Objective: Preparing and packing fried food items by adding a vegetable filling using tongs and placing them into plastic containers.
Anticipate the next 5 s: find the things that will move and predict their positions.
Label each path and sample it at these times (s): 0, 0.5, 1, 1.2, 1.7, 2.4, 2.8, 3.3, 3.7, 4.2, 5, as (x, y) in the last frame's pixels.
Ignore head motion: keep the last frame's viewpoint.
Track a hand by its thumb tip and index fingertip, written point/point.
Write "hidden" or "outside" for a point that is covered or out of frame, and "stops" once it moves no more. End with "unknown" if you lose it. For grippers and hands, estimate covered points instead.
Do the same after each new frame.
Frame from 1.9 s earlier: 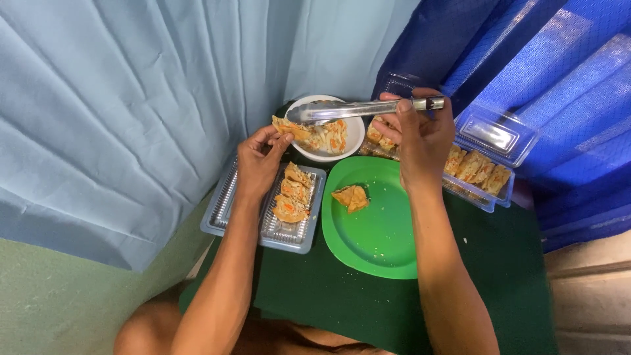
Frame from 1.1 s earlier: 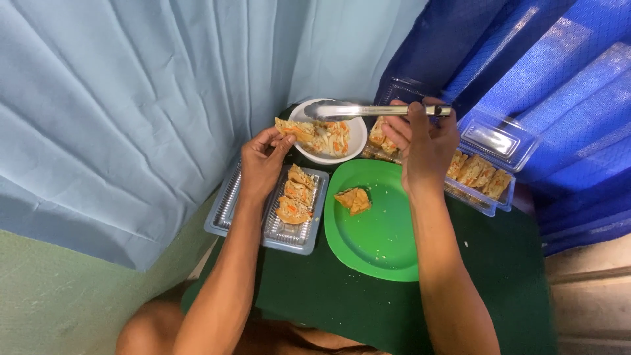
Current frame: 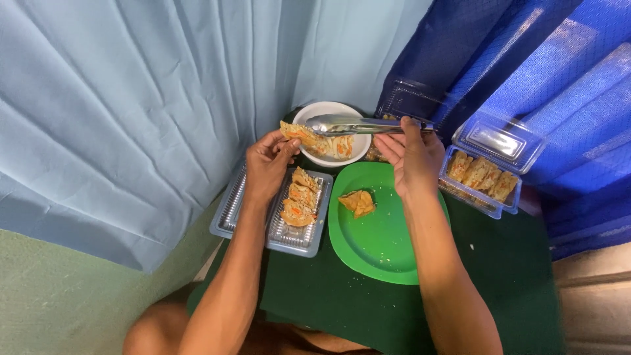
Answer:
metal tongs: (369, 125) (363, 124) (392, 115) (387, 122) (367, 130) (382, 128) (371, 127) (366, 136) (367, 140) (382, 129) (373, 122)
right hand: (409, 117)/(411, 126) (400, 116)/(402, 125) (435, 111)/(440, 118) (400, 117)/(422, 111) (377, 127)/(392, 114) (397, 120)/(415, 115) (389, 124)/(406, 120) (389, 132)/(399, 128) (382, 139)/(394, 133) (415, 132)/(430, 126) (418, 126)/(429, 121)

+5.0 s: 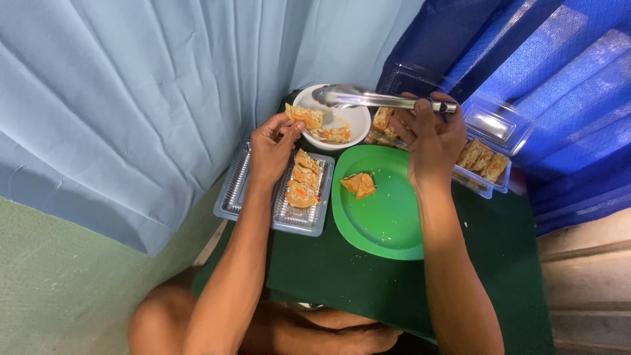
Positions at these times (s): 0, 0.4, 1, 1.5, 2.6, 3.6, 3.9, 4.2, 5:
metal tongs: (383, 101) (390, 104) (366, 106) (376, 99) (374, 119) (385, 101) (372, 113) (383, 108) (383, 92)
right hand: (428, 104)/(437, 99) (427, 100)/(438, 102) (369, 103)/(381, 82) (386, 95)/(400, 83) (397, 110)/(409, 111) (425, 98)/(431, 95) (392, 109)/(408, 97) (393, 109)/(408, 94) (399, 84)/(415, 62)

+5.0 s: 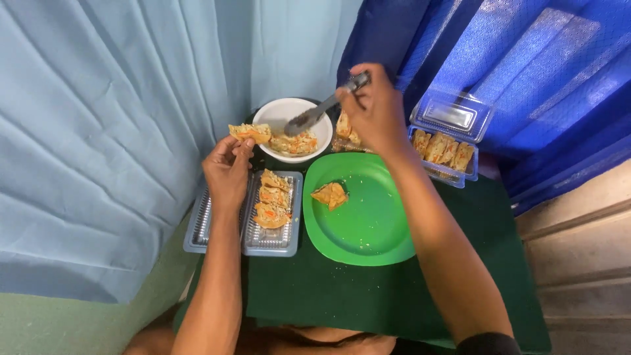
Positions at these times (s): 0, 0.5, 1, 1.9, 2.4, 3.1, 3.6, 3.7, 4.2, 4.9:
metal tongs: (326, 105) (308, 98) (317, 96) (331, 100) (318, 96) (317, 113) (313, 121) (314, 117) (337, 113) (315, 114)
right hand: (340, 95)/(352, 71) (309, 92)/(324, 67) (329, 85)/(345, 71) (360, 84)/(372, 80) (348, 78)/(359, 69) (355, 102)/(358, 109) (348, 108)/(351, 117) (351, 106)/(355, 114) (357, 107)/(375, 106) (321, 110)/(330, 94)

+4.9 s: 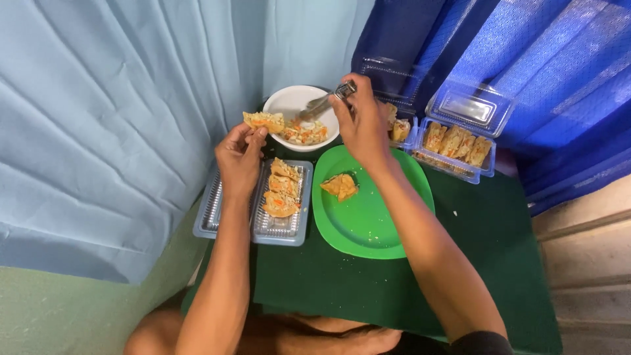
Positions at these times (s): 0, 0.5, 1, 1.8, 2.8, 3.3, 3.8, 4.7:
metal tongs: (326, 102) (335, 100) (341, 103) (326, 127) stops
stuffed fried tofu piece: (263, 121) (262, 122) (263, 123) (262, 121) (268, 125) (287, 129) (286, 134) (274, 162)
left hand: (264, 130)/(259, 124) (264, 130)/(258, 124) (264, 129)/(258, 124) (263, 129)/(258, 123) (271, 133)/(264, 129) (286, 140)/(281, 132) (283, 147)/(278, 137) (273, 176)/(267, 163)
right hand: (332, 97)/(342, 80) (344, 92)/(357, 74) (357, 97)/(371, 80) (340, 145)/(330, 143) (348, 146)/(356, 175) (331, 153)/(346, 181) (324, 155)/(338, 186) (312, 184)/(304, 172)

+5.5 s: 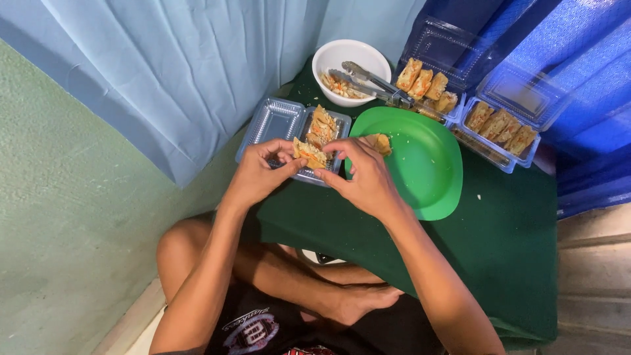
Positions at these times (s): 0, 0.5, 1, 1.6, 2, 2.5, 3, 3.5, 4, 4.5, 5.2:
left hand: (306, 166)/(301, 153) (305, 173)/(297, 160) (302, 173)/(293, 158) (298, 180)/(297, 149) (334, 167)/(341, 160) (386, 194)/(389, 187) (385, 195)/(386, 184) (377, 179)/(384, 168) (373, 174)/(377, 182) (358, 167)/(348, 207) (376, 175)/(384, 174)
right hand: (319, 171)/(325, 149) (324, 172)/(324, 154) (327, 175)/(331, 157) (328, 184)/(329, 162) (376, 161)/(371, 161) (390, 185)/(391, 184) (388, 186)/(391, 186) (395, 179)/(397, 180) (408, 172)/(412, 196) (410, 167)/(408, 182) (395, 179)/(391, 177)

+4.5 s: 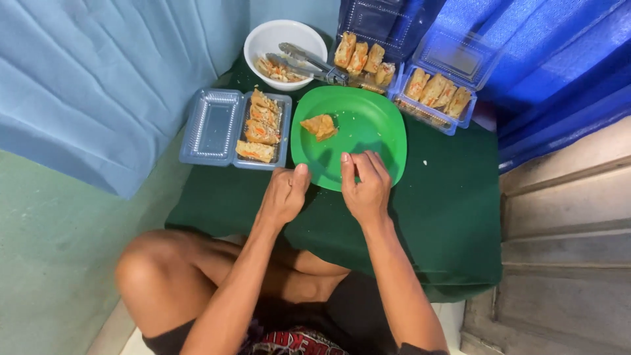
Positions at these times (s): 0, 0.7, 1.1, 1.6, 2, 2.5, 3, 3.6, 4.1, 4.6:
fried tofu wedge: (325, 127) (325, 127) (325, 127) (325, 127) (325, 127) (325, 127) (346, 132) (361, 112) hidden hidden
fried tofu wedge: (311, 124) (311, 124) (311, 124) (311, 124) (311, 124) (311, 124) (311, 124) (320, 114) (278, 99) (322, 110)
left hand: (298, 159)/(295, 199) (316, 164)/(325, 163) (314, 161)/(326, 151) (317, 162)/(326, 150) (314, 159)/(321, 143) (308, 158)/(313, 144) (314, 145)/(321, 133) (317, 128)/(318, 119) (276, 109)/(271, 103) (310, 118)/(322, 104)
right hand: (345, 153)/(347, 168) (338, 165)/(334, 164) (363, 141)/(360, 129) (351, 135)/(345, 126) (381, 122)/(378, 112) (324, 125)/(333, 110) (350, 142)/(351, 119) (342, 136)/(342, 127) (327, 110)/(320, 113) (335, 112)/(334, 86)

